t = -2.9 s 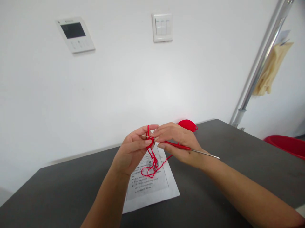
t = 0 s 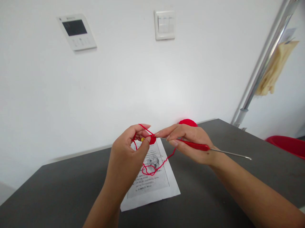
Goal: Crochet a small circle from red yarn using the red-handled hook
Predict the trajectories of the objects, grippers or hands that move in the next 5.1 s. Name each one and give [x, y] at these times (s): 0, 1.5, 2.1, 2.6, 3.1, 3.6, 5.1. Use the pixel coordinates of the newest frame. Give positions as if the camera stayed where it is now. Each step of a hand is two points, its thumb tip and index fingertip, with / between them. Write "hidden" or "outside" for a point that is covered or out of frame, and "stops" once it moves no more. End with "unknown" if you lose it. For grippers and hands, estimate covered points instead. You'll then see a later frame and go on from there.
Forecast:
red-handled crochet hook: [196, 146] [200, 139] [202, 146] [195, 168] [196, 170] [191, 153] [175, 150]
small red crochet circle with yellow stitch marker: [152, 139] [154, 139] [153, 139] [152, 138] [152, 137] [156, 136] [148, 130]
left hand: [149, 136]/[148, 128] [154, 135]/[148, 124] [149, 135]/[148, 126] [146, 136]/[149, 131] [149, 136]/[152, 133] [152, 135]/[147, 121] [145, 130]/[147, 125]
right hand: [169, 142]/[167, 146] [177, 138]/[174, 141] [172, 142]/[170, 146] [166, 153]/[161, 156] [166, 152]/[162, 154] [165, 145]/[165, 144] [160, 142]/[155, 142]

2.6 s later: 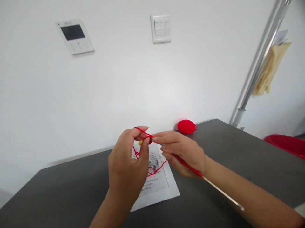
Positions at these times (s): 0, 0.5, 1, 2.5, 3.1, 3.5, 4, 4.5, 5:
red-handled crochet hook: [192, 169] [192, 171] [187, 154] [173, 151] [176, 144] [177, 144] [174, 150] [175, 144] [181, 144]
small red crochet circle with yellow stitch marker: [149, 139] [149, 139] [153, 138] [146, 132] [148, 139] [148, 136] [153, 136] [149, 142] [137, 140]
left hand: [143, 138]/[147, 133] [146, 138]/[149, 135] [149, 136]/[145, 123] [143, 132]/[145, 127] [152, 138]/[152, 131] [151, 134]/[146, 123] [156, 134]/[148, 118] [154, 140]/[156, 127] [141, 138]/[146, 125]
right hand: [163, 154]/[158, 158] [163, 153]/[159, 156] [162, 146]/[162, 146] [158, 144]/[152, 144] [160, 145]/[150, 143] [159, 142]/[152, 141] [158, 142]/[154, 141] [158, 145]/[154, 140] [161, 145]/[156, 142]

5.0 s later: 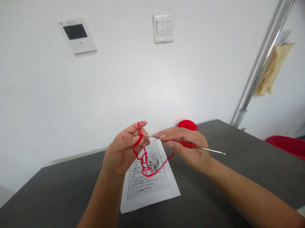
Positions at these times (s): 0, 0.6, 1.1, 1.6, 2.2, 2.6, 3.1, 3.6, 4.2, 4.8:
red-handled crochet hook: [183, 144] [187, 137] [186, 147] [190, 153] [188, 141] [188, 141] [188, 137] [190, 136] [191, 134] [198, 137]
small red crochet circle with yellow stitch marker: [139, 139] [141, 141] [153, 142] [159, 146] [157, 143] [155, 143] [154, 146] [157, 145] [157, 147] [157, 149]
left hand: [143, 137]/[148, 124] [145, 139]/[147, 131] [158, 141]/[156, 131] [166, 146]/[161, 135] [160, 141]/[158, 134] [157, 141]/[155, 133] [157, 143]/[156, 135] [159, 143]/[155, 133] [158, 144]/[156, 135] [158, 144]/[157, 138]
right hand: [164, 144]/[158, 141] [173, 137]/[169, 137] [165, 149]/[168, 148] [165, 149]/[166, 151] [165, 142]/[162, 139] [167, 143]/[163, 141] [172, 141]/[168, 139] [172, 139]/[168, 138] [176, 140]/[172, 137] [178, 143]/[174, 147]

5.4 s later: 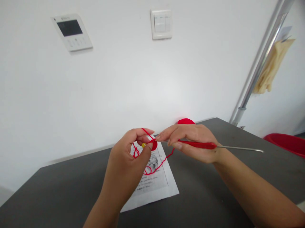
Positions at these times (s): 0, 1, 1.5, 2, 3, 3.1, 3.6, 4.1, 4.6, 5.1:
red-handled crochet hook: [201, 145] [203, 140] [190, 158] [191, 153] [197, 154] [197, 156] [194, 140] [192, 149] [183, 157] [176, 150]
small red crochet circle with yellow stitch marker: [153, 145] [154, 141] [152, 144] [150, 143] [150, 142] [150, 141] [150, 140] [155, 139] [154, 137] [144, 131]
left hand: [152, 142]/[152, 134] [150, 138]/[148, 130] [155, 139]/[150, 130] [151, 139]/[149, 130] [145, 140]/[147, 131] [144, 141]/[149, 132] [146, 141]/[151, 143] [150, 138]/[147, 127] [154, 134]/[151, 125] [142, 131]/[143, 123]
right hand: [170, 144]/[168, 150] [175, 139]/[172, 146] [166, 151]/[157, 151] [167, 150]/[160, 150] [168, 149]/[163, 154] [166, 150]/[162, 154] [171, 140]/[165, 145] [166, 149]/[161, 147] [163, 151]/[155, 147] [157, 144]/[150, 140]

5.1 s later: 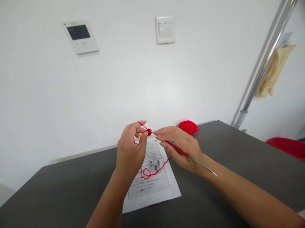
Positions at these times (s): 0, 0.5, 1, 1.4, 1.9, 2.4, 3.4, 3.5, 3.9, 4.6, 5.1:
red-handled crochet hook: [180, 151] [172, 154] [182, 134] [182, 141] [170, 133] [185, 154] [189, 145] [190, 146] [192, 142] [188, 141] [185, 146]
small red crochet circle with yellow stitch marker: [148, 132] [147, 131] [149, 138] [151, 143] [149, 137] [152, 140] [147, 139] [144, 140] [143, 140] [153, 137] [156, 140]
left hand: [146, 132]/[147, 124] [145, 131]/[149, 128] [153, 137]/[152, 132] [157, 143]/[156, 135] [156, 138]/[154, 129] [159, 139]/[157, 126] [152, 139]/[154, 126] [148, 139]/[152, 126] [145, 138]/[149, 130] [159, 139]/[159, 133] [161, 140]/[160, 130]
right hand: [161, 145]/[155, 141] [157, 145]/[152, 143] [165, 134]/[160, 133] [163, 143]/[156, 140] [167, 127]/[163, 130] [164, 148]/[157, 146] [166, 142]/[160, 142] [168, 142]/[162, 141] [170, 142]/[165, 141] [168, 139]/[163, 138] [164, 143]/[158, 143]

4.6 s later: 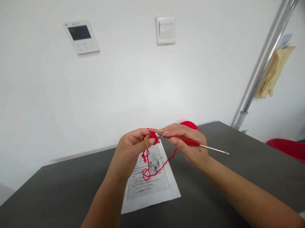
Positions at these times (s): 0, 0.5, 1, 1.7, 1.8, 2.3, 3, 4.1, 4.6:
red-handled crochet hook: [188, 141] [185, 146] [186, 145] [188, 144] [188, 144] [187, 149] [187, 147] [191, 147] [193, 148]
right hand: [168, 140]/[163, 138] [164, 144]/[158, 143] [164, 142]/[160, 142] [165, 140]/[163, 141] [164, 141]/[162, 141] [165, 144]/[158, 143] [166, 144]/[159, 143] [166, 143]/[164, 145] [166, 144]/[164, 145]

